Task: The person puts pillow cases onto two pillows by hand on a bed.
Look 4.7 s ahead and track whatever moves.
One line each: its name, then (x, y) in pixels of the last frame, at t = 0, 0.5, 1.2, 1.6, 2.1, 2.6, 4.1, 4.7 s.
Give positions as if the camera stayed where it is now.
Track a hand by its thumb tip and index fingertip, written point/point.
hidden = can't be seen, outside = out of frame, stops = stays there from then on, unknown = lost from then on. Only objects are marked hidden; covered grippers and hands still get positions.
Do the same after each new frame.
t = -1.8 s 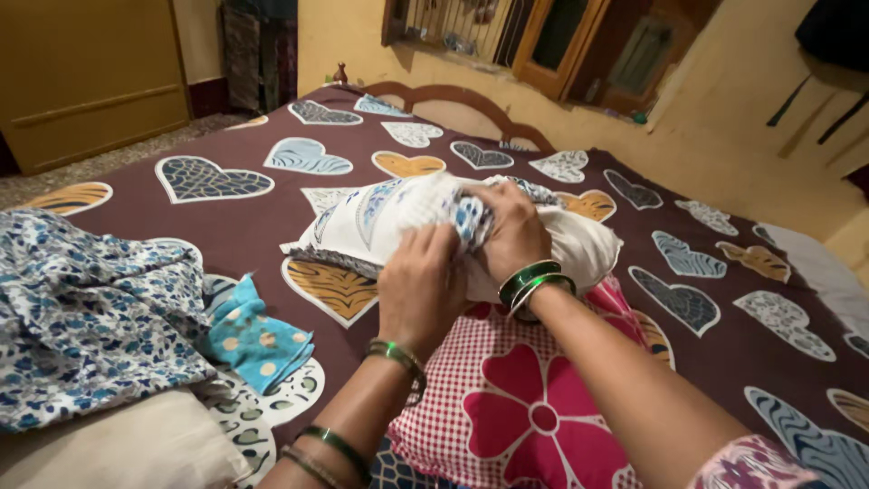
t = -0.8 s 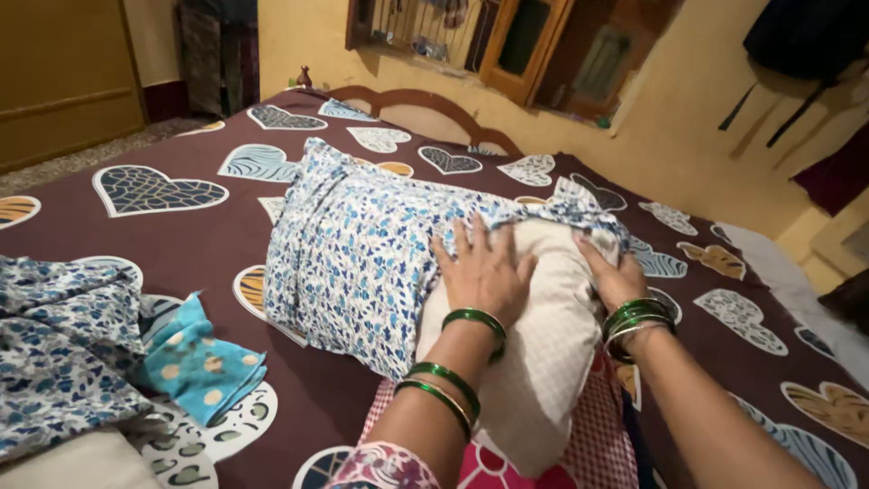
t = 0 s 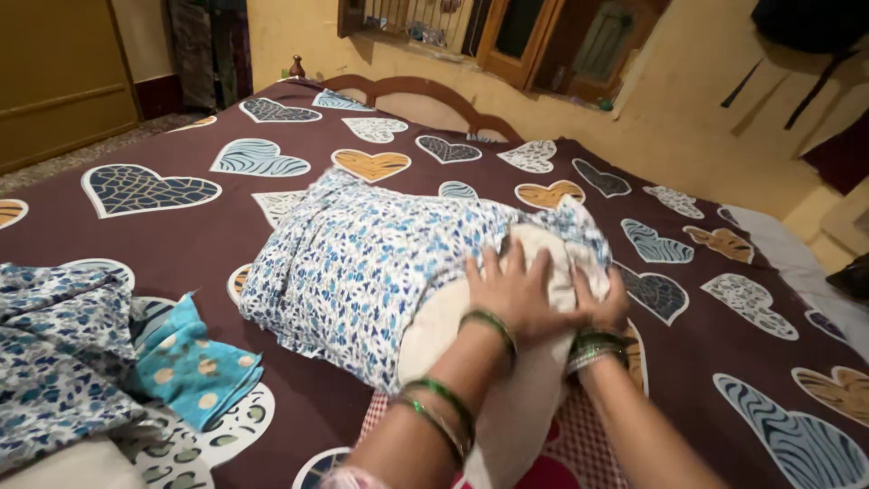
blue floral and white pillowcase: (380, 272) (383, 264) (376, 262) (372, 257) (362, 253) (381, 265) (375, 277) (387, 277)
cream pillow: (509, 340) (517, 340) (504, 324) (501, 297) (494, 272) (515, 253) (520, 260) (537, 253)
left hand: (583, 320)/(542, 249) (553, 265)/(522, 216) (527, 268)/(512, 241) (484, 273)/(460, 243) (436, 229)/(423, 223) (472, 272)/(460, 253) (490, 294)/(487, 265) (542, 322)/(550, 295)
right hand: (574, 265)/(603, 260) (556, 268)/(547, 230) (537, 312)/(526, 248) (484, 402)/(488, 278) (462, 336)/(474, 241) (475, 287)/(481, 259) (547, 325)/(570, 265) (591, 289)/(575, 269)

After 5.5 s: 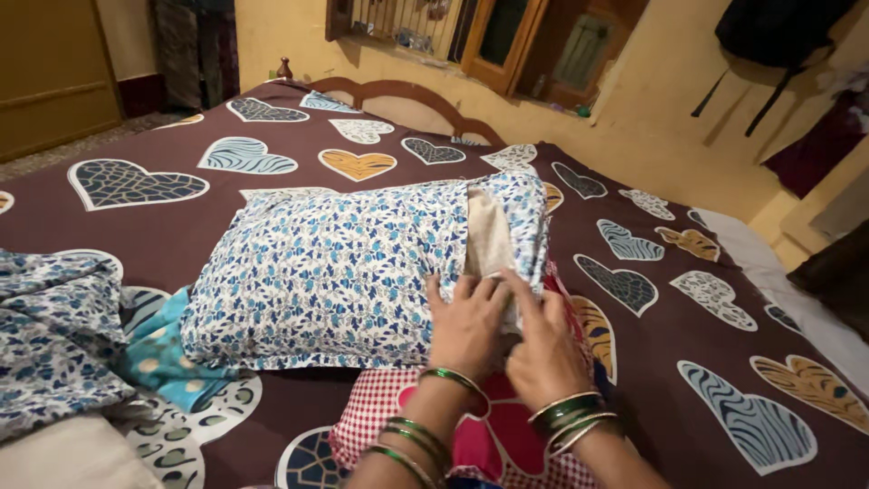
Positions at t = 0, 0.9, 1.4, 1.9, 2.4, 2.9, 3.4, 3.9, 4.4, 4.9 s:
blue floral and white pillowcase: (367, 278) (362, 283) (354, 278) (370, 299) (376, 305) (373, 286) (375, 301) (360, 289) (367, 290) (359, 288)
cream pillow: (489, 244) (489, 241) (481, 228) (495, 292) (495, 260) (495, 232) (492, 283) (489, 331) (490, 340) (490, 346)
left hand: (509, 331)/(506, 284) (504, 387)/(493, 342) (457, 320)/(469, 337) (513, 386)/(489, 406) (522, 384)/(495, 400) (480, 222)/(467, 195) (482, 320)/(473, 275) (488, 226)/(465, 221) (481, 208)/(473, 212) (453, 219)/(443, 232)
right hand: (531, 346)/(506, 269) (501, 335)/(458, 283) (456, 323)/(439, 295) (492, 286)/(496, 264) (439, 281)/(452, 279) (505, 237)/(519, 201) (471, 278)/(471, 228) (492, 278)/(489, 267) (534, 235)/(530, 239) (519, 230)/(527, 241)

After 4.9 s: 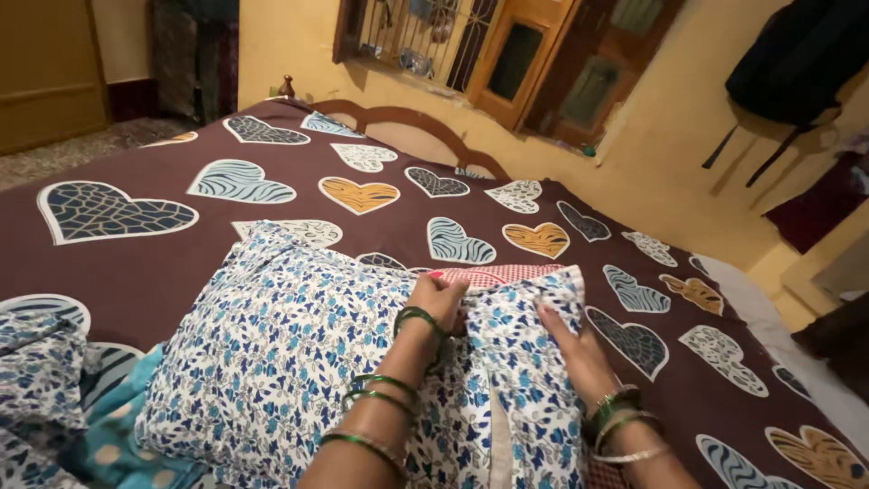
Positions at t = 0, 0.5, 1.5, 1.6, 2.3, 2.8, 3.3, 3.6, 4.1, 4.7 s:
blue floral and white pillowcase: (353, 360) (366, 371) (363, 378) (361, 381) (360, 379) (353, 393) (375, 362) (380, 380) (377, 374) (371, 372)
cream pillow: (500, 437) (494, 403) (498, 351) (497, 353) (493, 354) (490, 354) (512, 317) (523, 298) (508, 286) (513, 289)
left hand: (461, 282)/(449, 294) (509, 311)/(494, 323) (480, 375)/(463, 365) (477, 379)/(467, 371) (484, 425)/(481, 394) outside (506, 321)/(528, 318) (537, 399)/(548, 390) (516, 354)/(537, 375) (548, 394)/(535, 425)
right hand: (539, 310)/(543, 314) (560, 337)/(583, 329) (508, 409)/(541, 359) (512, 410)/(534, 350) (472, 382)/(476, 324) outside/(569, 433) (573, 407)/(596, 359) (580, 448)/(610, 398) (515, 470)/(540, 424) (570, 410)/(635, 367)

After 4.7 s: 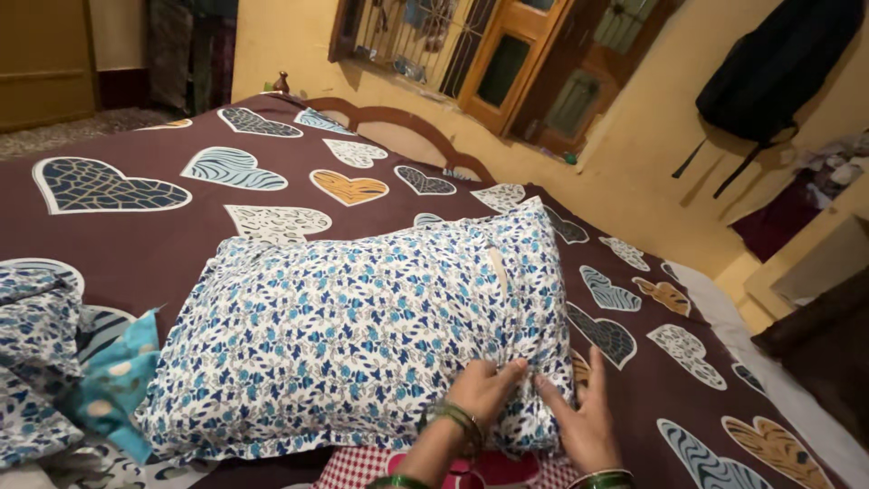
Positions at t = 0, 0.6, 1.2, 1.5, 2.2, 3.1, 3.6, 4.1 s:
blue floral and white pillowcase: (367, 340) (368, 349) (369, 349) (366, 348) (352, 360) (354, 350) (339, 338) (376, 327)
cream pillow: (498, 269) (490, 267) (484, 265) (489, 278) (501, 304) hidden hidden hidden
left hand: (525, 361)/(513, 389) (509, 314)/(497, 290) (515, 298)/(480, 277) (488, 264)/(464, 262) (474, 272)/(482, 280) (462, 259)/(460, 272) (461, 271)/(454, 259) (486, 277)/(460, 246)
right hand: (544, 376)/(602, 340) (542, 334)/(563, 284) (519, 343)/(533, 293) (514, 340)/(527, 295) (525, 272)/(512, 265) (496, 381)/(510, 343) (512, 343)/(523, 321) (513, 272)/(515, 270)

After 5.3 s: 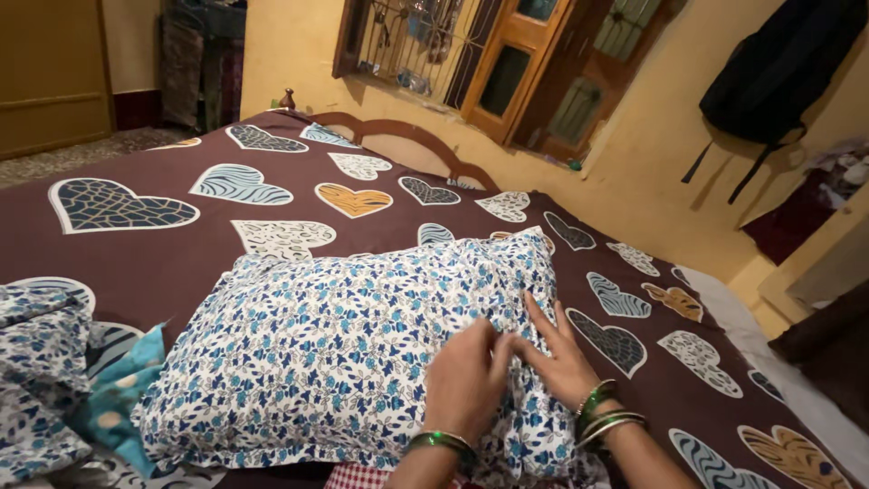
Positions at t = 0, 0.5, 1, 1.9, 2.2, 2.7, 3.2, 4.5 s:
blue floral and white pillowcase: (364, 360) (353, 365) (359, 363) (369, 364) (371, 352) (382, 351) (398, 337) (405, 330)
cream pillow: hidden (510, 320) (503, 342) (524, 309) (531, 299) (527, 319) (514, 324) hidden
left hand: (511, 338)/(495, 355) (560, 347)/(545, 352) (509, 387)/(485, 395) (493, 394)/(492, 397) (444, 321)/(420, 283) (299, 316)/(267, 295) (420, 305)/(385, 266) (280, 307)/(228, 291)
right hand: (514, 337)/(528, 292) (550, 341)/(538, 320) (521, 350)/(526, 322) (461, 349)/(480, 286) (431, 293)/(432, 261) (433, 306)/(454, 269) (436, 318)/(444, 275) (451, 275)/(452, 271)

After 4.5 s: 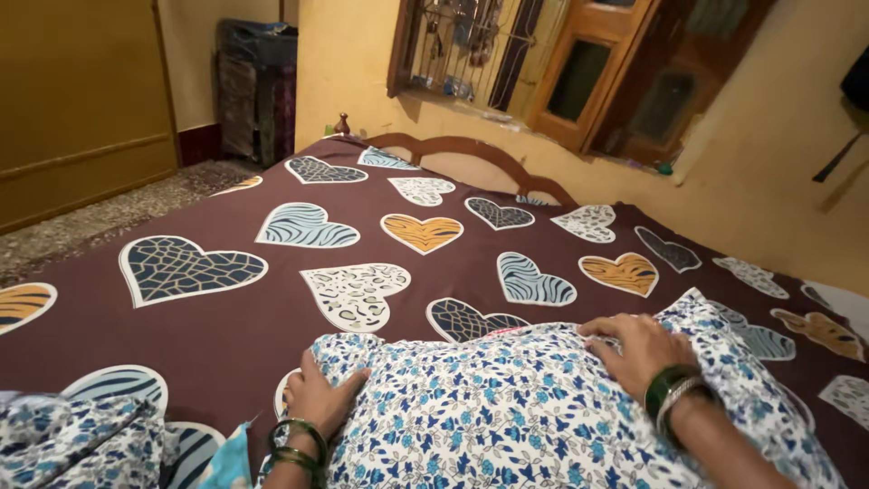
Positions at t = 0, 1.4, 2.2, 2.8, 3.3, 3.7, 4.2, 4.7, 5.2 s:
blue floral and white pillowcase: (523, 410) (579, 396) (574, 393) (573, 410) (595, 418) (586, 358) (548, 442) (555, 412) (550, 386)
left hand: (363, 373)/(304, 353) (338, 348)/(306, 301) (297, 357)/(299, 323) (428, 334)/(428, 298) (441, 473)/(431, 304) (418, 338)/(438, 306) (454, 367)/(442, 363) (555, 427)/(523, 373) (536, 390)/(505, 344)
right hand: (584, 341)/(582, 333) (706, 318)/(709, 279) (540, 302)/(534, 283) (706, 308)/(693, 271) (761, 326)/(739, 248) (802, 306)/(767, 250) (644, 453)/(620, 371) (607, 442)/(618, 377) (594, 358)/(614, 328)

